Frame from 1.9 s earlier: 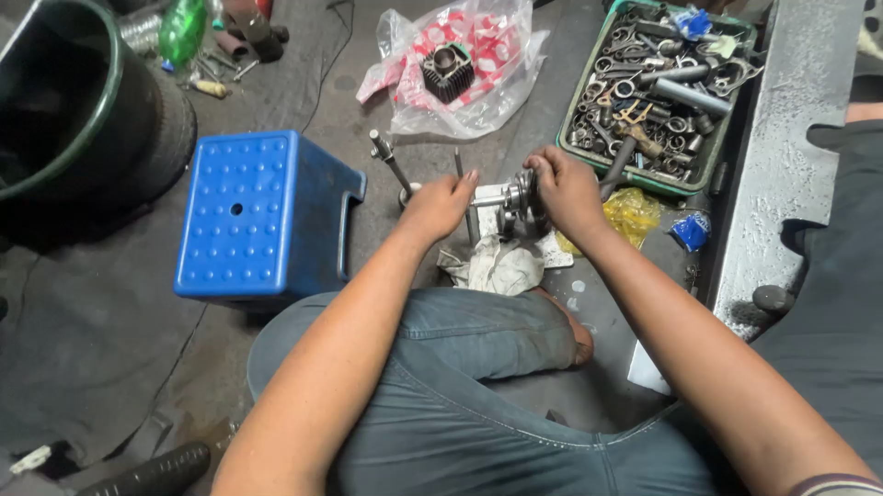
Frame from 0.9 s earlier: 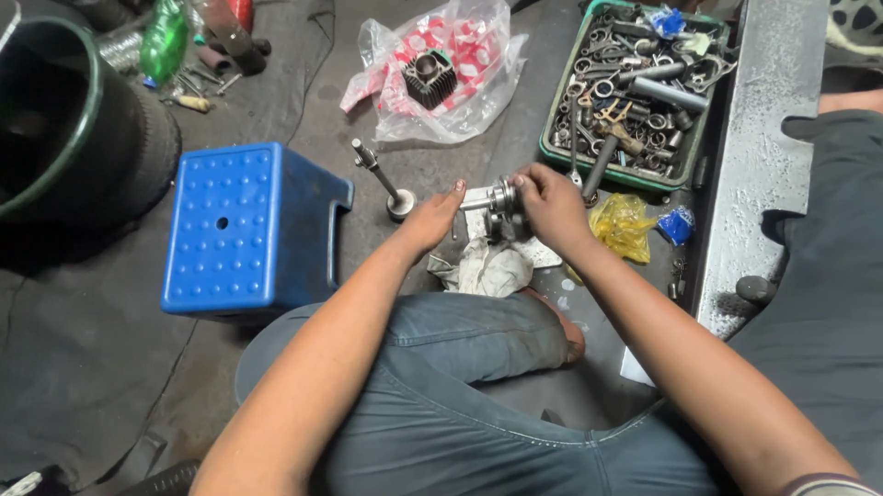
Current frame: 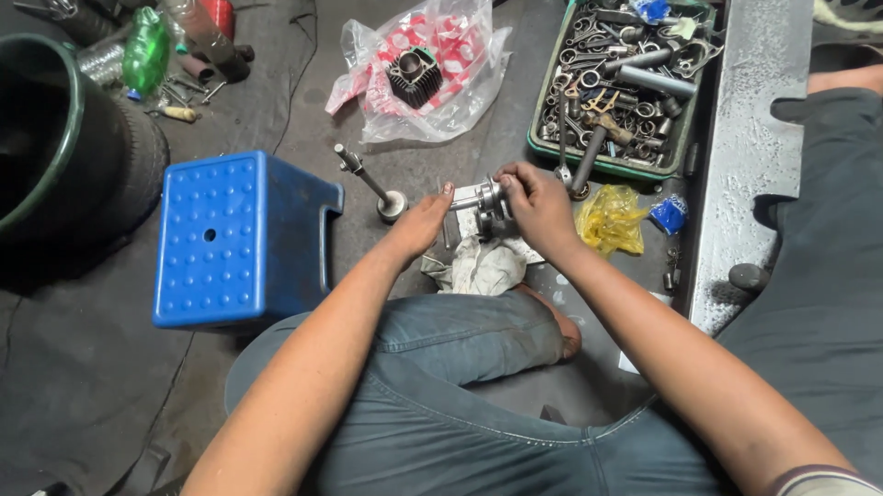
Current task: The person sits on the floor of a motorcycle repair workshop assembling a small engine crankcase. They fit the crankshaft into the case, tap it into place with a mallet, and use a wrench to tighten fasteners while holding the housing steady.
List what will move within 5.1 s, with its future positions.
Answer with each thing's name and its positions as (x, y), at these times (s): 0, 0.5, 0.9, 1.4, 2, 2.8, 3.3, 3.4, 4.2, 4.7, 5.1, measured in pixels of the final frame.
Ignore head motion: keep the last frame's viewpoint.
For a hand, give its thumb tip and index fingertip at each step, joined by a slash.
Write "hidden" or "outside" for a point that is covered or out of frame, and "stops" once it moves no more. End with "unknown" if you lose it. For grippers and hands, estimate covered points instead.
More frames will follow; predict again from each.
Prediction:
steel crankshaft assembly: (490, 203) (489, 204) (492, 204) (496, 202) (525, 207) (500, 191) (524, 192) (524, 188) (523, 191) (539, 188) (540, 189)
large two-handled die wrench: (563, 174) (563, 174) (563, 174) (563, 174) (567, 225) (584, 182) (593, 168) (594, 165) (591, 166) (592, 165) (601, 163)
thin T-handle wrench: (444, 211) (445, 212) (446, 213) (445, 203) (466, 199) stops
left hand: (449, 187)/(443, 200) (453, 189)/(444, 206) (454, 194)/(444, 205) (456, 196)/(437, 206) (536, 172)/(511, 175) (573, 266)/(559, 263) (542, 184)/(518, 162) (542, 187)/(520, 163) (568, 228)/(535, 184) (561, 133)/(544, 97) (538, 221)/(514, 167)
right hand: (506, 179)/(502, 177) (504, 186)/(502, 182) (504, 184)/(501, 181) (510, 178)/(503, 177) (575, 248)/(577, 245) (579, 189)/(565, 206) (576, 174)/(557, 167) (575, 173)/(557, 165) (570, 178)/(558, 167) (574, 176)/(559, 166) (581, 176)/(568, 167)

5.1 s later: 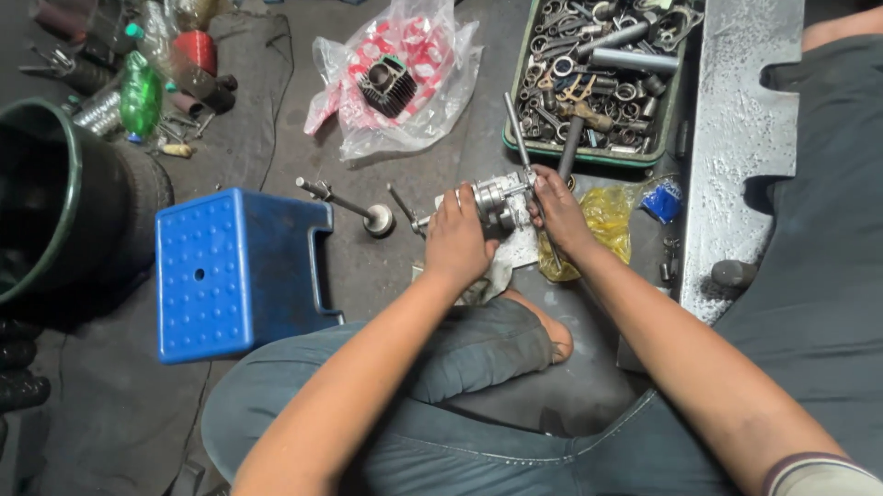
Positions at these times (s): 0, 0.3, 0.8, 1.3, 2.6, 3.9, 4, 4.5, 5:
steel crankshaft assembly: (494, 201) (484, 201) (488, 207) (486, 205) (480, 204) (474, 205) (472, 202) (484, 205) (500, 211)
large two-handled die wrench: (531, 179) (523, 188) (525, 194) (523, 190) (526, 186) (515, 191) stops
left hand: (495, 236)/(464, 183) (487, 238)/(464, 183) (496, 208)/(459, 171) (493, 224)/(470, 181) (527, 253)/(497, 226) (483, 226)/(459, 191) (482, 222)/(456, 187) (485, 219)/(467, 195) (504, 250)/(489, 242)
right hand: (537, 182)/(526, 173) (535, 183)/(525, 189) (545, 170)/(538, 185) (612, 145)/(591, 157) (520, 244)/(497, 231) (610, 108)/(586, 130) (578, 189)/(563, 214) (485, 253)/(485, 237) (481, 253)/(480, 243)

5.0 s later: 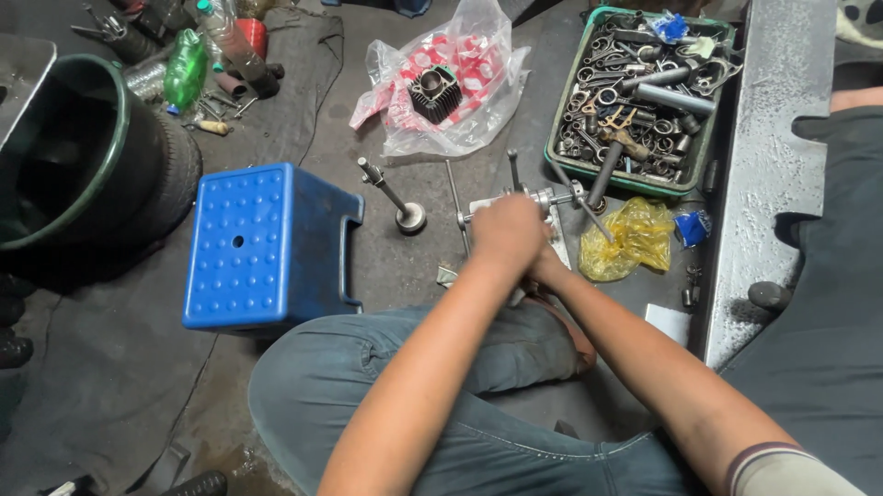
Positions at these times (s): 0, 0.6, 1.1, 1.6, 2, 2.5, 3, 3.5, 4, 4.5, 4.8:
steel crankshaft assembly: (538, 203) (515, 210) (519, 210) (519, 207) (505, 203) (501, 198) (493, 205) stops
left hand: (547, 234)/(531, 226) (509, 217)/(513, 186) (494, 189)/(494, 157) (477, 141)/(472, 124) (468, 86)/(468, 73) (404, 141)/(403, 115) (428, 139)/(421, 117) (418, 131)/(415, 112) (423, 144)/(421, 124) (434, 151)/(429, 130) (434, 161)/(428, 137)
right hand: (509, 243)/(508, 234) (515, 157)/(520, 153) (516, 146)/(519, 154) (516, 169)/(526, 170) (519, 169)/(518, 168) (515, 186)/(514, 184) (504, 176)/(506, 174) (508, 172)/(510, 172) (502, 177)/(502, 177) stops

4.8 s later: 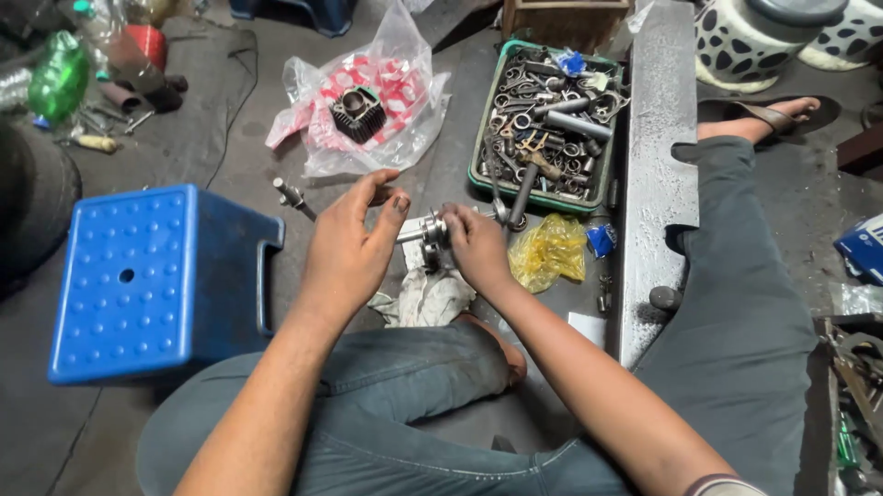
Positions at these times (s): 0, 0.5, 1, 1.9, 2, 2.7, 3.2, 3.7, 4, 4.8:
left hand: (402, 195)/(390, 172) (468, 199)/(512, 226) (455, 205)/(486, 201) (282, 133)/(286, 142) (272, 146)/(276, 158) (379, 179)/(372, 165) (440, 239)/(432, 200) (450, 258)/(432, 224) (469, 266)/(433, 221) (459, 261)/(429, 212)
right hand: (446, 215)/(441, 212) (456, 237)/(468, 221) (456, 238)/(458, 225) (450, 222)/(444, 218) (451, 215)/(445, 211) (450, 213)/(445, 209) (452, 209)/(448, 204) (451, 217)/(448, 212) stops

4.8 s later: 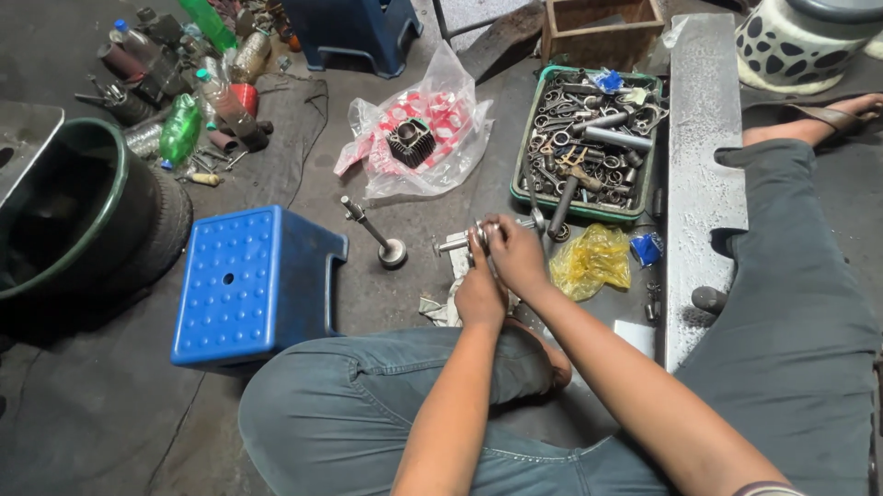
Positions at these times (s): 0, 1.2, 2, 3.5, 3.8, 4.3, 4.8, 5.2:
left hand: (494, 274)/(464, 229) (498, 273)/(466, 225) (502, 273)/(462, 227) (465, 220)/(422, 190) (465, 225)/(419, 203) (463, 224)/(416, 205) (466, 228)/(416, 204) (465, 233)/(419, 196)

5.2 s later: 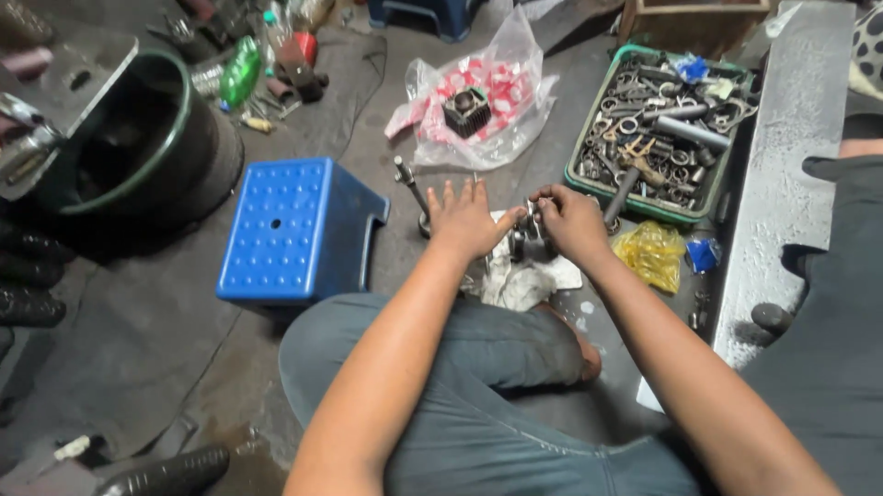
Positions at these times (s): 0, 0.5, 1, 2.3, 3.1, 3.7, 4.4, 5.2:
large two-handled die wrench: (596, 206) (596, 206) (596, 206) (599, 228) (587, 196) (593, 203) (593, 201) (602, 225)
thin T-handle wrench: hidden hidden hidden (479, 258) (479, 247) (479, 237) (485, 234) (489, 241)
left hand: (523, 217)/(478, 173) (525, 210)/(485, 169) (515, 179)/(489, 189) (493, 185)/(486, 199) (529, 238)/(520, 263) (510, 285)/(494, 276) (490, 297)/(484, 285) (520, 286)/(520, 279)
right hand: (542, 206)/(536, 204) (540, 215)/(537, 212) (536, 223)/(531, 221) (585, 269)/(588, 268) (608, 236)/(609, 234) (604, 289)/(597, 263) (585, 210)/(589, 220) (578, 219)/(581, 240)

